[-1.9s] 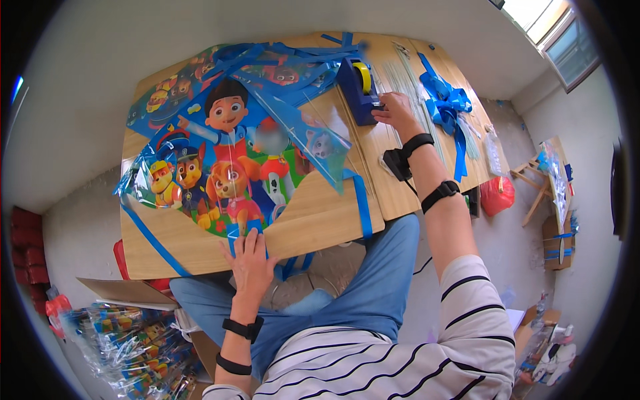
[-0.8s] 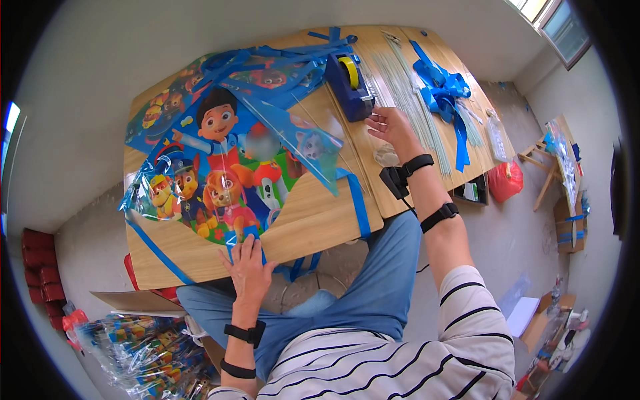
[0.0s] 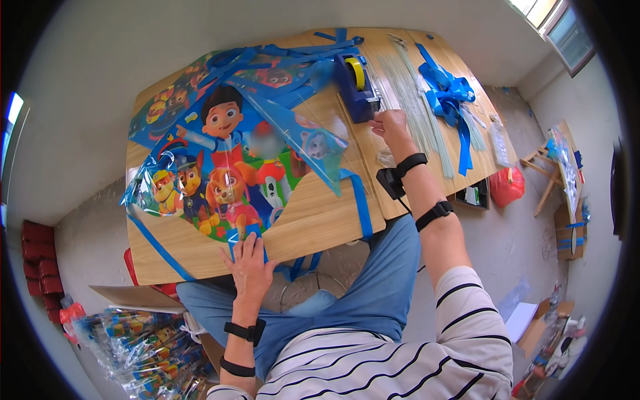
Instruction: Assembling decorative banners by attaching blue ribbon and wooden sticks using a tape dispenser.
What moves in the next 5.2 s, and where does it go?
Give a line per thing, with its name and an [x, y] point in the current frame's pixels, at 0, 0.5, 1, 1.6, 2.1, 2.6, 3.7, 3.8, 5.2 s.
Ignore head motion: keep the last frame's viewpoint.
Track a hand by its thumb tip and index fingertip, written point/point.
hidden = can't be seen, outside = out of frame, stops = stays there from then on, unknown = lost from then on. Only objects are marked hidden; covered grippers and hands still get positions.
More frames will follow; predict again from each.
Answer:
piece of clear tape: [374, 116] [391, 115] [260, 218] [264, 217] [259, 219] [265, 218] [263, 219] [264, 219] hidden
left hand: [275, 263]/[260, 242] [276, 263]/[262, 240] [282, 259]/[265, 237] [283, 259]/[266, 236] [283, 259]/[266, 237] [284, 259]/[266, 236] [283, 259]/[266, 237] [283, 259]/[266, 237] [281, 255]/[261, 226]
right hand: [376, 112]/[374, 112] [383, 122]/[388, 122] [264, 213]/[264, 211] [269, 217]/[271, 215] [264, 215]/[267, 213] [270, 215]/[271, 214] [270, 213]/[273, 211] [270, 213]/[273, 211] [269, 214]/[282, 205]

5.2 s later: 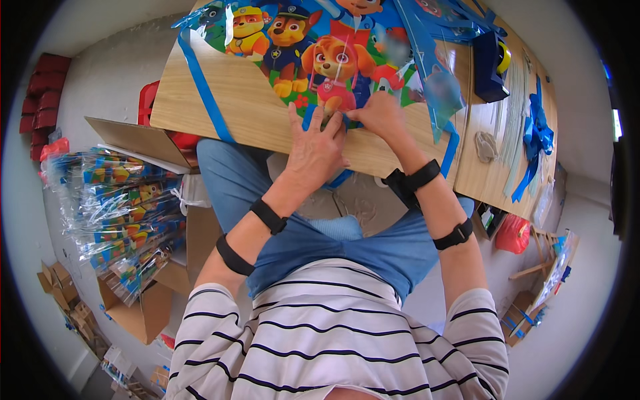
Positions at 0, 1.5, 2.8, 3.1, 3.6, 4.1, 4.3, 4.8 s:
Paw Patrol banner with blue ribbon tails: [346, 38] [346, 38] [367, 114] [374, 140] [337, 132] [299, 147] [283, 253] [298, 320]
left hand: [343, 162]/[344, 121] [325, 162]/[318, 121] [283, 20]/outside outside unknown
right hand: [351, 114]/[367, 113] [347, 114]/[362, 111] [476, 105]/[477, 95] [590, 118]/[592, 118] unknown

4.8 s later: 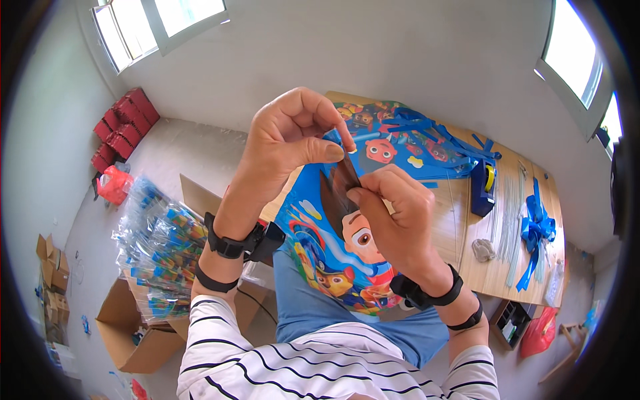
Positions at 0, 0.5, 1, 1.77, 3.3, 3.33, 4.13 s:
Paw Patrol banner with blue ribbon tails: [350, 255] [352, 259] [351, 259] [332, 233] [332, 200] [331, 198] [308, 186]
left hand: [344, 151]/[334, 122] [339, 140]/[324, 122] [337, 131]/[326, 111] [286, 77]/[280, 64] [321, 156]/[317, 156] [312, 152]/[308, 150] [253, 134]/[244, 131]
right hand: [360, 192]/[364, 192] [362, 199]/[368, 198] [364, 198]/[367, 196] [359, 206]/[359, 210] [367, 197]/[374, 186] [375, 201]/[383, 185] [438, 204]/[422, 195]

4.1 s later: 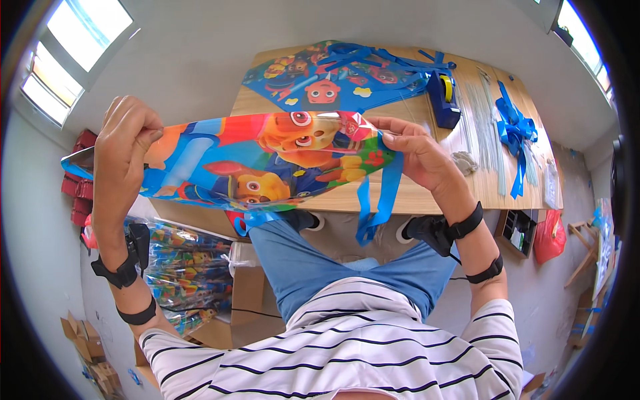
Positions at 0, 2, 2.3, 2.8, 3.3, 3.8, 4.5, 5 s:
Paw Patrol banner with blue ribbon tails: [240, 155] [356, 33] [311, 97] [317, 146] [322, 154] stops
left hand: [153, 130]/[144, 132] [229, 4]/[231, 1] [287, 130]/[292, 127] [301, 184]/[301, 182] [293, 204]/[295, 194] [264, 206]/[260, 195] [277, 199]/[276, 192] [274, 189]/[276, 184]
right hand: [384, 127]/[366, 123] outside [382, 133]/[385, 111] [381, 176]/[383, 156] [319, 219]/[313, 190] [317, 217]/[311, 189] [312, 216]/[310, 188] [320, 200]/[315, 184]

